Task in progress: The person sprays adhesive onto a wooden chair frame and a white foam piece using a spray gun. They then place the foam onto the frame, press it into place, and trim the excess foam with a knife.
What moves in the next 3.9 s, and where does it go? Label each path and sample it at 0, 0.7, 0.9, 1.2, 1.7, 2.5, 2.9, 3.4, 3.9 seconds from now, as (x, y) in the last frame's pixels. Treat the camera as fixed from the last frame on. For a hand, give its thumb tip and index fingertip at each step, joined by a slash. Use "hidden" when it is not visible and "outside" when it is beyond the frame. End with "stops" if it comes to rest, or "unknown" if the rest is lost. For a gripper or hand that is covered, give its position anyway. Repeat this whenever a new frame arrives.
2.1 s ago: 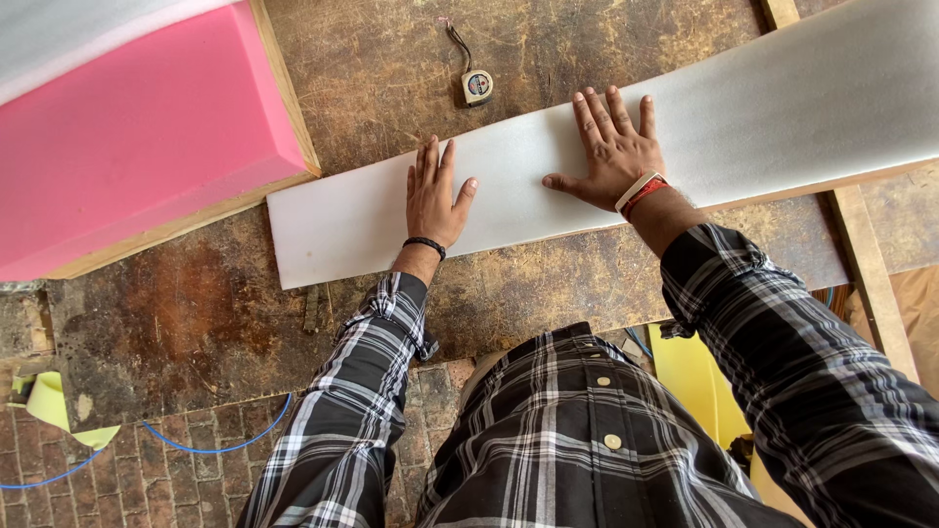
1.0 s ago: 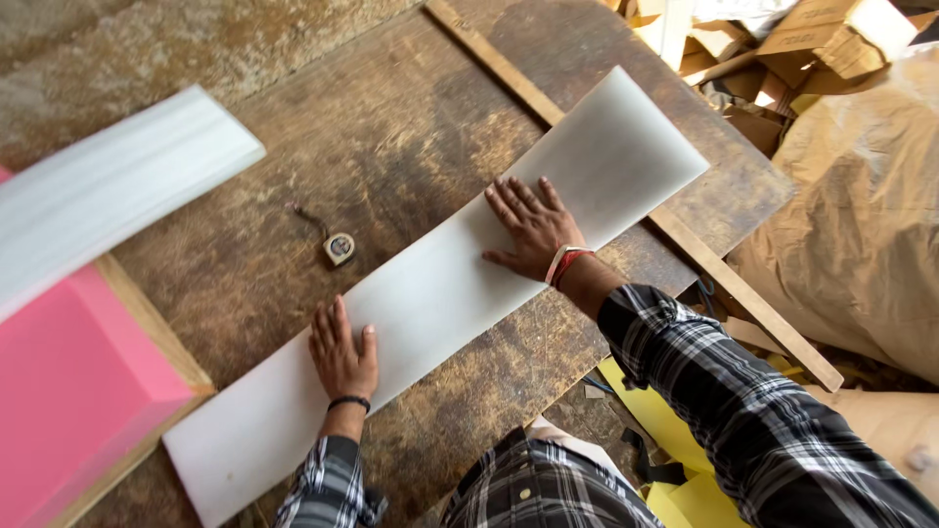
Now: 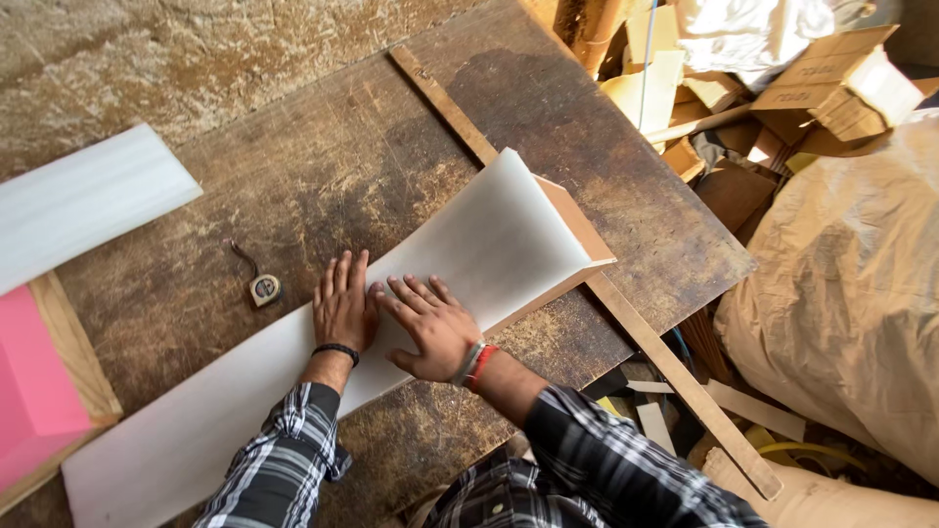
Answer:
long white foam strip: (359, 337) (366, 315) (353, 321) (362, 319) (365, 321) (373, 334) (374, 333) (382, 389) (383, 419)
curved wooden chair frame: (536, 293) (548, 270) (544, 272) (519, 292) (516, 297) hidden hidden (455, 274) (462, 309)
left hand: (377, 280)/(361, 249) (431, 215)/(413, 187) (404, 244)/(376, 216) (377, 289)/(350, 260) (349, 331)/(318, 297) (278, 371)/(246, 346) (281, 373)/(249, 346) (287, 423)/(239, 393) (291, 458)/(293, 356)
right hand: (396, 355)/(386, 292) (448, 313)/(439, 252) (439, 292)/(422, 249) (398, 311)/(384, 270) (383, 331)/(376, 265) (340, 354)/(336, 294) (341, 350)/(338, 286) (387, 401)/(381, 345) (411, 426)/(401, 389)

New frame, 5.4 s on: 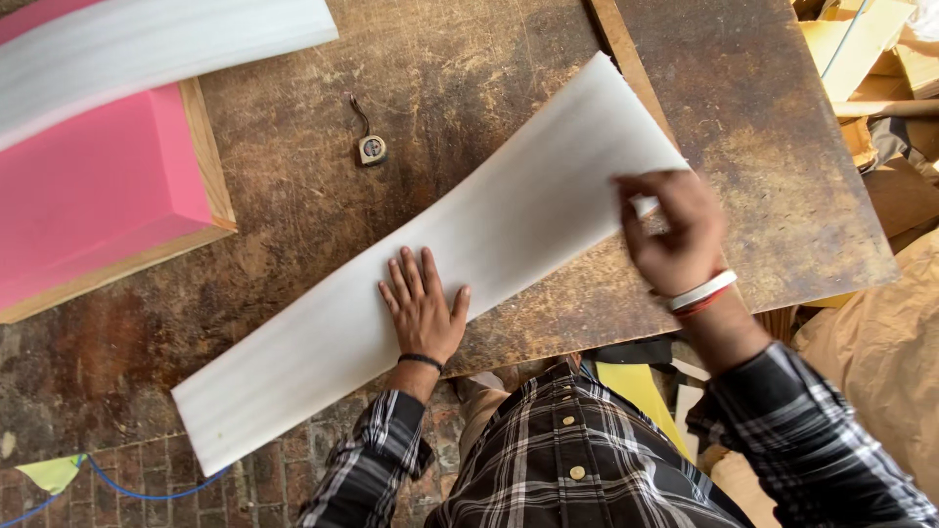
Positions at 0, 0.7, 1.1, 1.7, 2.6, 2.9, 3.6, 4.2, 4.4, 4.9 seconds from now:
long white foam strip: (425, 286) (433, 273) (432, 273) (437, 262) (431, 273) (438, 292) (430, 348) (392, 321) (388, 345) (386, 373)
curved wooden chair frame: hidden (582, 243) (582, 242) (609, 214) hidden hidden (525, 223) (509, 211) (497, 235) (499, 248)
left hand: (468, 282)/(423, 246) (510, 216)/(463, 178) (506, 215)/(461, 179) (506, 227)/(467, 184) (404, 315)/(369, 261) (368, 331)/(339, 254) (345, 367)/(351, 278) (310, 343)/(296, 279) (314, 365)/(299, 303) (322, 375)/(314, 328)
right hand: (618, 194)/(610, 180) (624, 148)/(636, 132) (622, 147)/(642, 134) (489, 196)/(489, 131) (415, 271)/(427, 204) (427, 291)/(461, 220) (468, 343)/(500, 294) (473, 269)/(479, 240) (446, 176)/(468, 147) (494, 156)/(531, 127)

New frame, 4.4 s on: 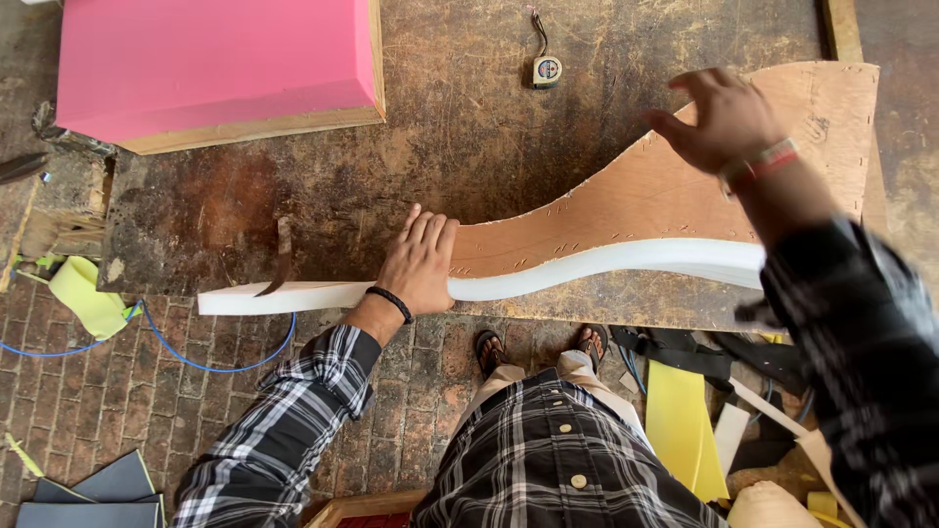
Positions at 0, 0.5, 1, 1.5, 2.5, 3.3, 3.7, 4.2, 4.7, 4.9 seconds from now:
long white foam strip: (521, 283) (516, 310) (502, 318) (476, 208) (506, 213) (434, 233) (435, 212) (420, 223) stops
curved wooden chair frame: (682, 198) (674, 213) (656, 216) (620, 158) (636, 171) (610, 174) (617, 148) (606, 109) (606, 96) (597, 99)
left hand: (440, 283)/(445, 217) (446, 295)/(456, 246) (441, 298)/(446, 268) (419, 255)/(410, 230) (450, 192)/(423, 151) (489, 238)/(462, 211) (449, 320)/(428, 304) (527, 250)/(525, 245) (577, 171)/(580, 180) (528, 250)/(533, 253)
right hand: (652, 121)/(679, 97) (685, 117)/(731, 97) (765, 87)/(802, 44) (722, 159)/(773, 98) (678, 126)/(755, 101) (650, 166)/(757, 74) (648, 142)/(703, 41) (639, 13)/(674, 1) (647, 13)/outside (640, 21)/outside

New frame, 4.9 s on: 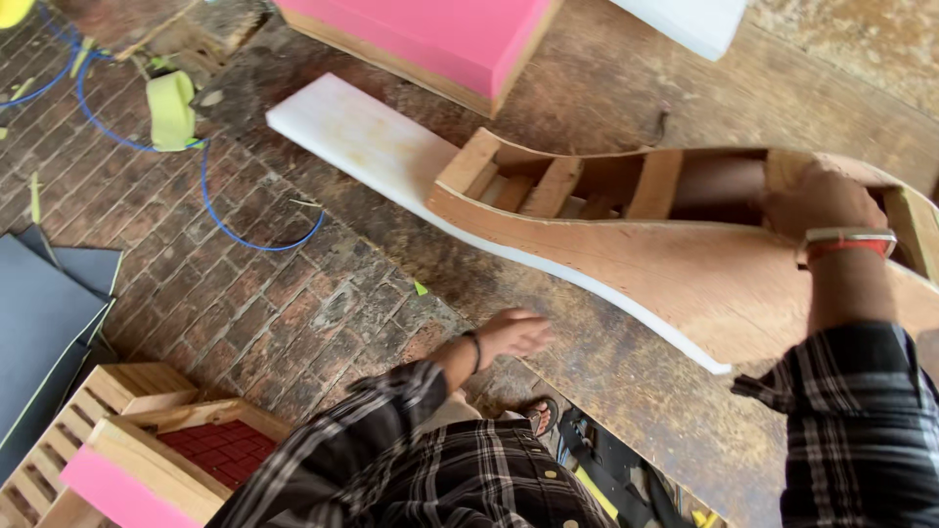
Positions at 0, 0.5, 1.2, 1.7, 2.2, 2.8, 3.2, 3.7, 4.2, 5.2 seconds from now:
long white foam strip: (477, 242) (526, 252) (551, 189) (534, 213) (521, 223) (512, 212) (501, 215) (480, 225) (535, 224) (532, 217)
curved wooden chair frame: (682, 235) (669, 296) (651, 311) (647, 333) (593, 321) stops
long thin knife: (391, 133) (391, 133) (391, 133) (391, 133) (391, 133) (391, 133) (363, 136) outside (395, 205) (350, 190)
left hand: (546, 318)/(548, 323) (487, 284)/(490, 251) (473, 297)/(477, 300) (427, 290)/(432, 287) (397, 190)/(396, 192) (409, 226)/(401, 229) (413, 236)/(404, 240) (409, 224)/(406, 226) (432, 210)/(434, 200) (435, 202)/(433, 194)
right hand: (758, 198)/(808, 179) (756, 326)/(856, 321) (680, 416)/(746, 427) (630, 409)/(672, 439) (517, 329)/(513, 322) (441, 154)/(465, 159) (426, 135)/(438, 143) (446, 34)/(454, 25) (455, 329)/(460, 329) (442, 294)/(454, 269)

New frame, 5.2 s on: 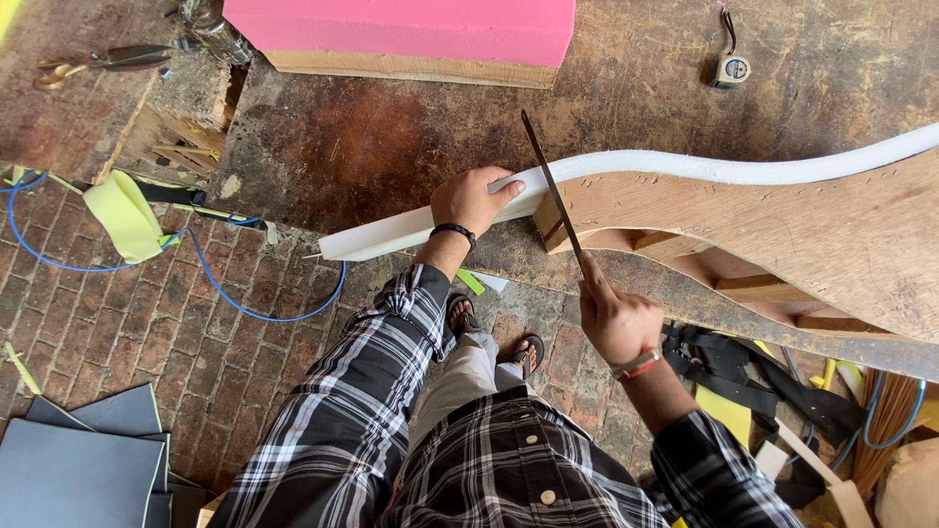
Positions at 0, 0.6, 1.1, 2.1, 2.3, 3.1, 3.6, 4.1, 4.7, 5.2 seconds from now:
long thin knife: (559, 202) (541, 171) (540, 177) (578, 259) (584, 263) (579, 246) (570, 228) (566, 228) (557, 223) (565, 235)
left hand: (523, 186)/(510, 179) (524, 185)/(511, 178) (523, 184)/(512, 176) (513, 193)/(549, 178) (526, 191)/(538, 187) (534, 189)/(533, 193) (532, 196)/(533, 194) (530, 199)/(531, 194) (534, 199)/(528, 193) (535, 171)/(525, 166)
right hand: (577, 274)/(583, 245) (574, 253)/(573, 226) (574, 261)/(576, 233) (605, 343)/(610, 312) (604, 351)/(610, 320) (583, 307)/(581, 278) (577, 301)/(572, 266) (572, 293)/(567, 260) (562, 283)/(556, 248) (560, 273)/(560, 242)

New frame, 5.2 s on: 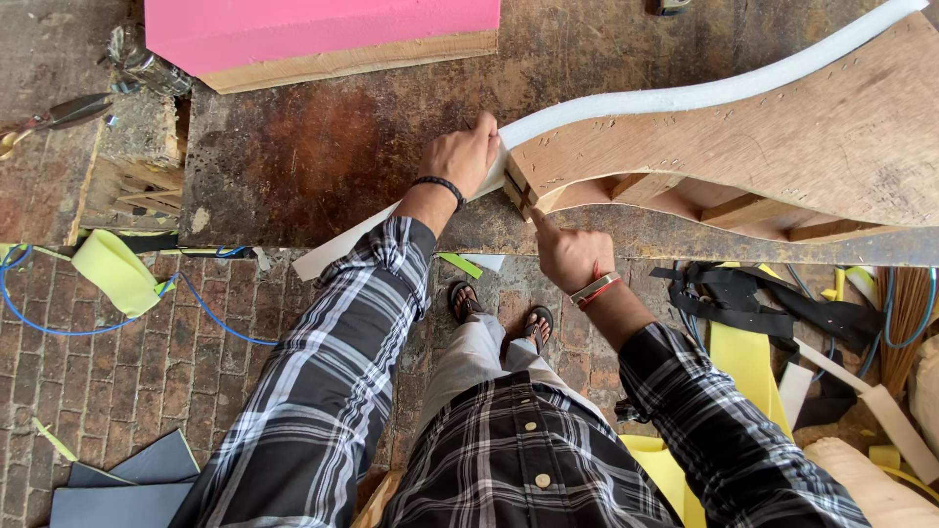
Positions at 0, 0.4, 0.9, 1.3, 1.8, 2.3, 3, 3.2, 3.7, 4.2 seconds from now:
long thin knife: (516, 188) (519, 192) (512, 188) (517, 199) (509, 193) (507, 193) (532, 236) (534, 239) (540, 256) (544, 273)
left hand: (495, 136)/(484, 133) (489, 149)/(483, 138) (492, 148)/(499, 149) (490, 149)/(497, 147) (486, 150)/(493, 144) (484, 150)/(492, 143) (482, 151)/(490, 146) (486, 150)/(490, 143) (481, 153)/(482, 144) (477, 154)/(478, 147)
right hand: (541, 235)/(535, 204) (543, 240)/(536, 208) (543, 239)/(534, 213) (552, 260)/(540, 232) (538, 244)/(530, 218) (541, 248)/(529, 221) (568, 292)/(558, 267) (565, 302)/(560, 278) (566, 317)/(567, 290) (580, 326)/(569, 299)

